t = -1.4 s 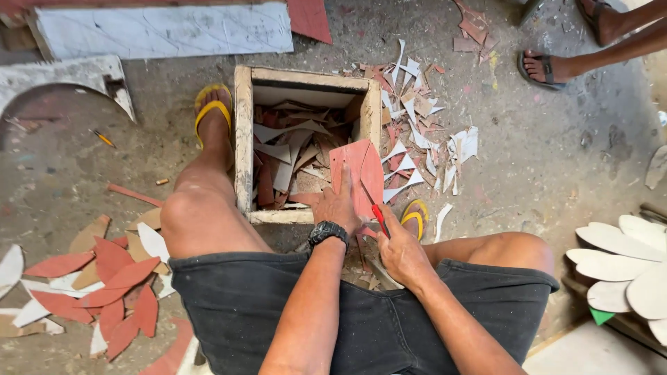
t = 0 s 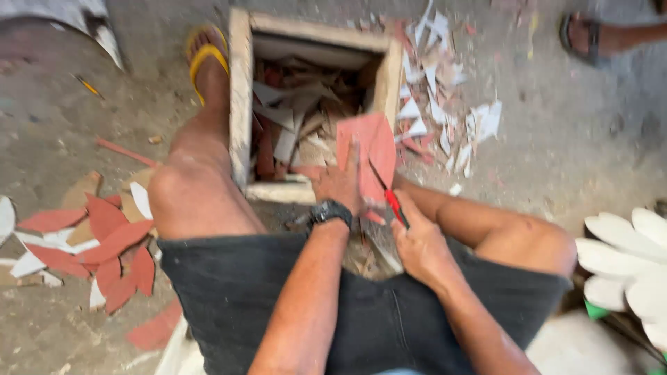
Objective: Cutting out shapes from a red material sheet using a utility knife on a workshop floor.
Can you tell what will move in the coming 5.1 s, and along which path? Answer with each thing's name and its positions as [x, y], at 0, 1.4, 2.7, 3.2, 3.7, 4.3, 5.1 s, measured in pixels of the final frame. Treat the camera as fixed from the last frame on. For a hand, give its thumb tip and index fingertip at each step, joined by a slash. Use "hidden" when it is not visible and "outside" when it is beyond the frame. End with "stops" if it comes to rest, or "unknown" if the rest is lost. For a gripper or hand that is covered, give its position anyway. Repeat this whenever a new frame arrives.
red-handled knife: [391, 197] [380, 182] [377, 185] [396, 206] [417, 235] [397, 207] [377, 187]
left hand: [370, 192]/[350, 136] [370, 204]/[352, 138] [366, 202]/[344, 139] [370, 199]/[345, 135] [371, 198]/[346, 136] [365, 198]/[351, 136] [364, 165]/[321, 136]
right hand: [395, 220]/[394, 189] [386, 207]/[385, 176] [382, 208]/[381, 176] [403, 235]/[401, 202] [426, 274]/[421, 230] [403, 242]/[401, 206] [382, 210]/[382, 179]

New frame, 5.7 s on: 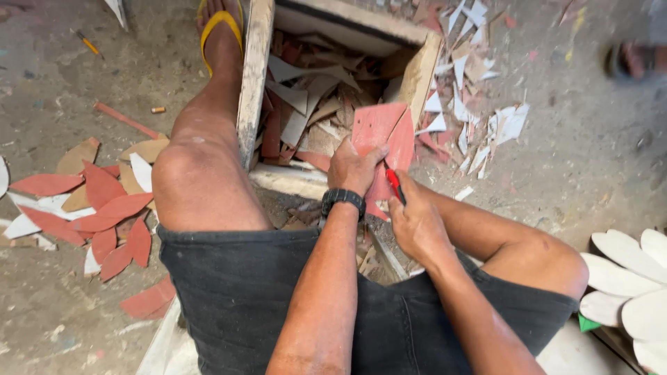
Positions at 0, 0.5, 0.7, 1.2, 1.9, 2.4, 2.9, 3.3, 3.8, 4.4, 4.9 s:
red-handled knife: [391, 176] [408, 205] [400, 196] [401, 195] [402, 192] [405, 206] [401, 197] [397, 193] [439, 254] [428, 240] [400, 195]
right hand: [396, 197]/[399, 166] [415, 244]/[417, 206] [408, 232]/[411, 195] [406, 222]/[406, 188] [409, 225]/[407, 189] [417, 241]/[415, 203] [406, 230]/[407, 194] [403, 218]/[402, 187] [447, 297]/[448, 252] [430, 270]/[428, 226] [403, 219]/[403, 187]

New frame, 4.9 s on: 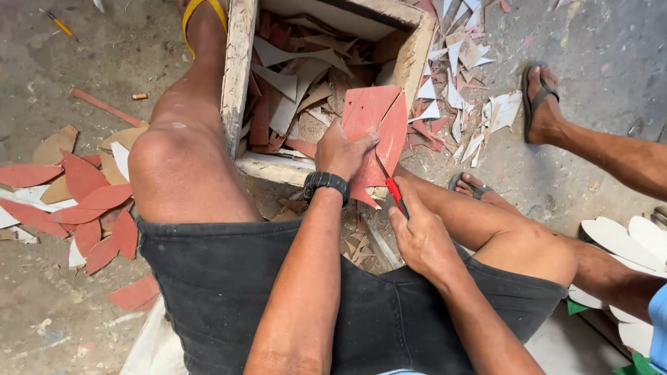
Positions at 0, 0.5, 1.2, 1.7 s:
red-handled knife: [391, 184] [391, 178] [414, 220] [403, 202]
right hand: [394, 209]/[393, 177] [399, 212]/[398, 177] [421, 250]/[418, 211] [405, 233]/[408, 195]

